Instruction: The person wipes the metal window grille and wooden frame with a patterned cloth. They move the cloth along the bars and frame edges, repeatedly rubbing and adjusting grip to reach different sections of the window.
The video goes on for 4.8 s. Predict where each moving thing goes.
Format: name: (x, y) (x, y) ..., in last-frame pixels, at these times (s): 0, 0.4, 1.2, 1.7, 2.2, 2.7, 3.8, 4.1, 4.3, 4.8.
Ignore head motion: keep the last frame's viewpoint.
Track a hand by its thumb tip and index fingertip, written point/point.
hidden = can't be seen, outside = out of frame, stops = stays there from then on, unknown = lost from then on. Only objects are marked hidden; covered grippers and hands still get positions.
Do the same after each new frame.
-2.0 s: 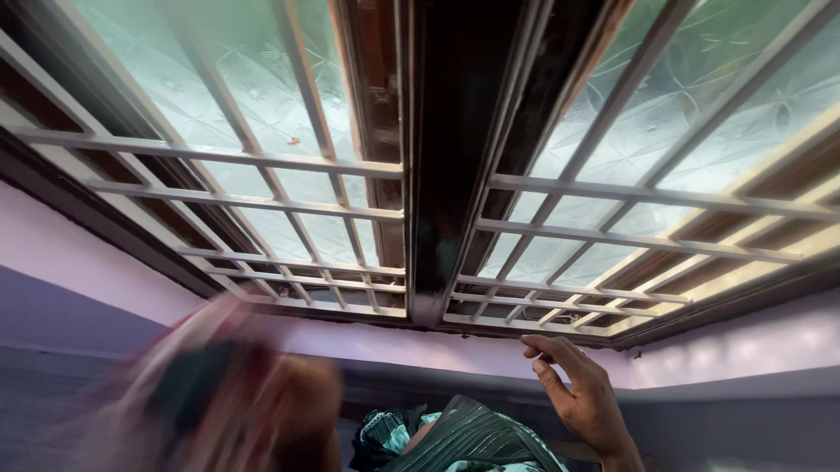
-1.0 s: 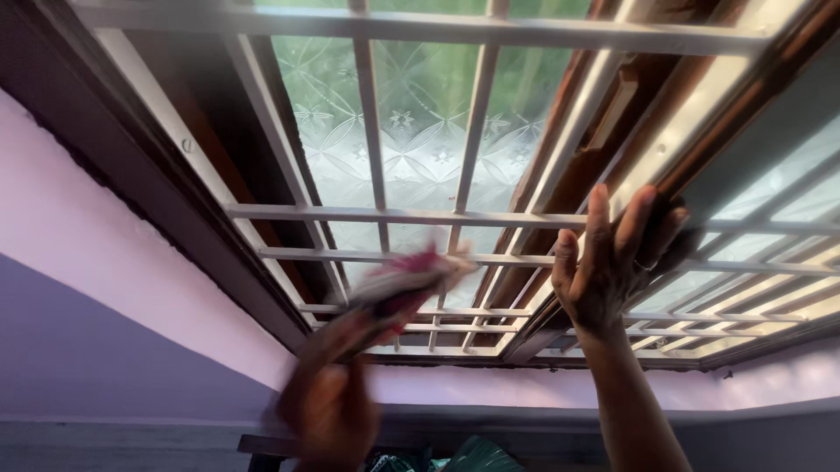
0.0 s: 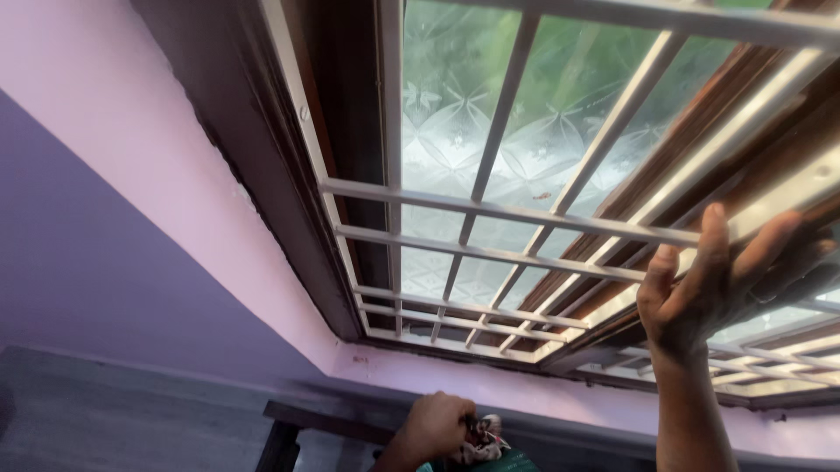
red patterned cloth: (480, 441) (38, 438) (562, 407) (361, 226) outside outside outside outside outside (794, 358)
left hand: (459, 403)/(463, 394) (312, 330)/(307, 313) (517, 418)/(532, 413) (538, 276)/(511, 258) (824, 384)/outside outside (816, 194)/outside (782, 202)/outside (779, 193)/outside (789, 186)/outside
right hand: (681, 251)/(719, 215) (685, 248)/(726, 211) (681, 262)/(713, 226) (723, 261)/(760, 223) outside outside (751, 315)/outside outside outside (758, 349)/(836, 334)

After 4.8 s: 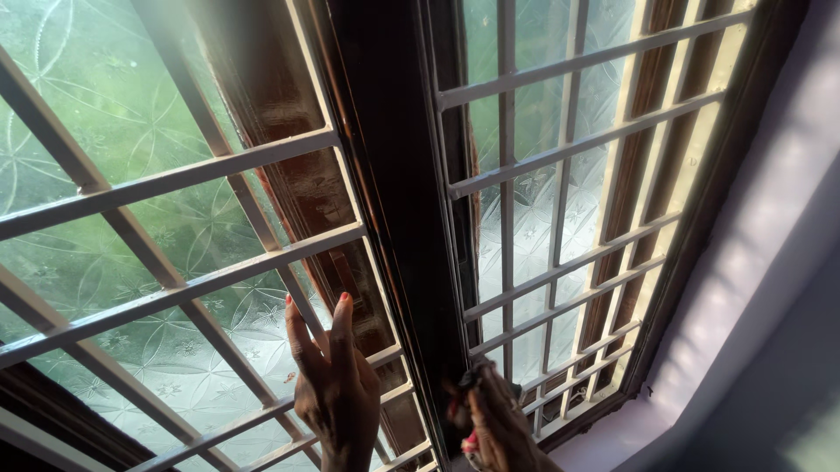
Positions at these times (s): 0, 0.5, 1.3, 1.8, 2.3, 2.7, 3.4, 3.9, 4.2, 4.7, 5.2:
red patterned cloth: (470, 409) (512, 348) (577, 286) (633, 268) (791, 173) (709, 232) (657, 289) (644, 305) (605, 317) (531, 325) (490, 382)
left hand: (337, 331)/(338, 299) (327, 337)/(335, 293) (463, 351)/(433, 336) (457, 349)/(428, 333) (455, 348)/(424, 333) (456, 349)/(422, 336) (456, 346)/(426, 334) (460, 346)/(434, 334) (461, 345)/(435, 332) (458, 348)/(434, 335) (460, 371)/(437, 341)
right hand: (458, 413)/(470, 380) (471, 379)/(473, 330) (541, 297)/(537, 279) (618, 271)/(613, 260) (824, 156)/outside (719, 207)/(759, 161) (665, 267)/(656, 258) (652, 271)/(643, 267) (616, 290)/(603, 286) (529, 334)/(521, 325) (490, 377)/(478, 364)

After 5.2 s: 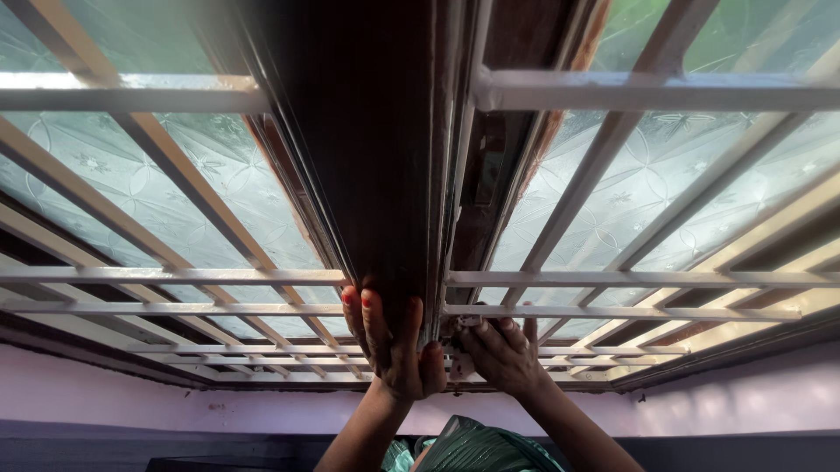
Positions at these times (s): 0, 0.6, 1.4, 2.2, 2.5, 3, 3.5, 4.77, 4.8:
red patterned cloth: (462, 347) (497, 347) (490, 346) (545, 312) (546, 334) (651, 327) (619, 331) (682, 324) (682, 324)
left hand: (427, 345)/(412, 298) (431, 334)/(411, 297) (437, 325)/(413, 299) (435, 321)/(406, 303) stops
right hand: (465, 340)/(457, 323) (521, 345)/(526, 321) (486, 331)/(493, 319) (555, 317)/(564, 295) (558, 352)/(568, 339) (657, 331)/(690, 322) (611, 327)/(635, 315) (702, 313)/(723, 298) (699, 314)/(715, 303)

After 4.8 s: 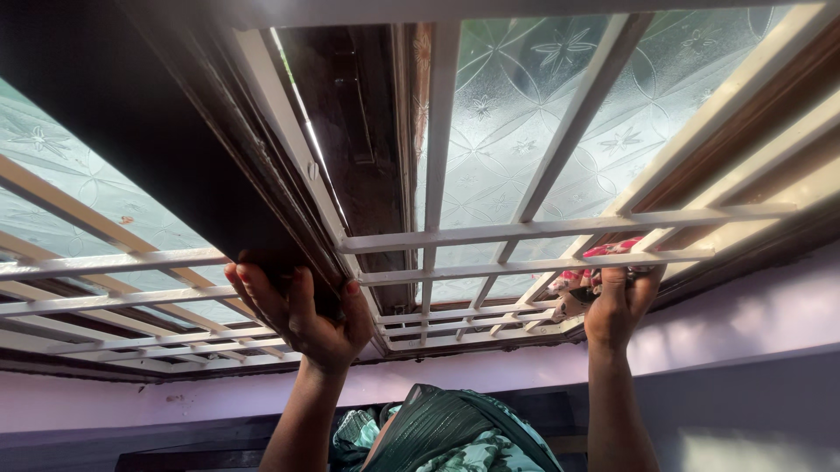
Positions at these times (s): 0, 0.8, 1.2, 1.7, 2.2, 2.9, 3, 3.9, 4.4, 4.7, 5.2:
red patterned cloth: (597, 273) (491, 318) (470, 330) (374, 364) (521, 329) (468, 342) (463, 347) (361, 391) (247, 388) (248, 350) (262, 299)
left hand: (345, 288)/(301, 272) (360, 282)/(295, 276) (360, 283)/(306, 276) (362, 284)/(312, 275) (360, 282)/(305, 276) (360, 287)/(304, 278) (360, 289)/(308, 276) (262, 358)/(259, 309) (272, 358)/(239, 328) (243, 323)/(242, 308) (205, 324)/(197, 303)
right hand: (611, 261)/(626, 249) (496, 328)/(496, 305) (472, 335)/(473, 316) (381, 355)/(364, 335) (544, 329)/(546, 313) (487, 354)/(497, 327) (496, 366)/(512, 330) (421, 351)/(424, 278) (299, 358)/(312, 340) (304, 372)/(315, 352) (262, 321)/(272, 290)

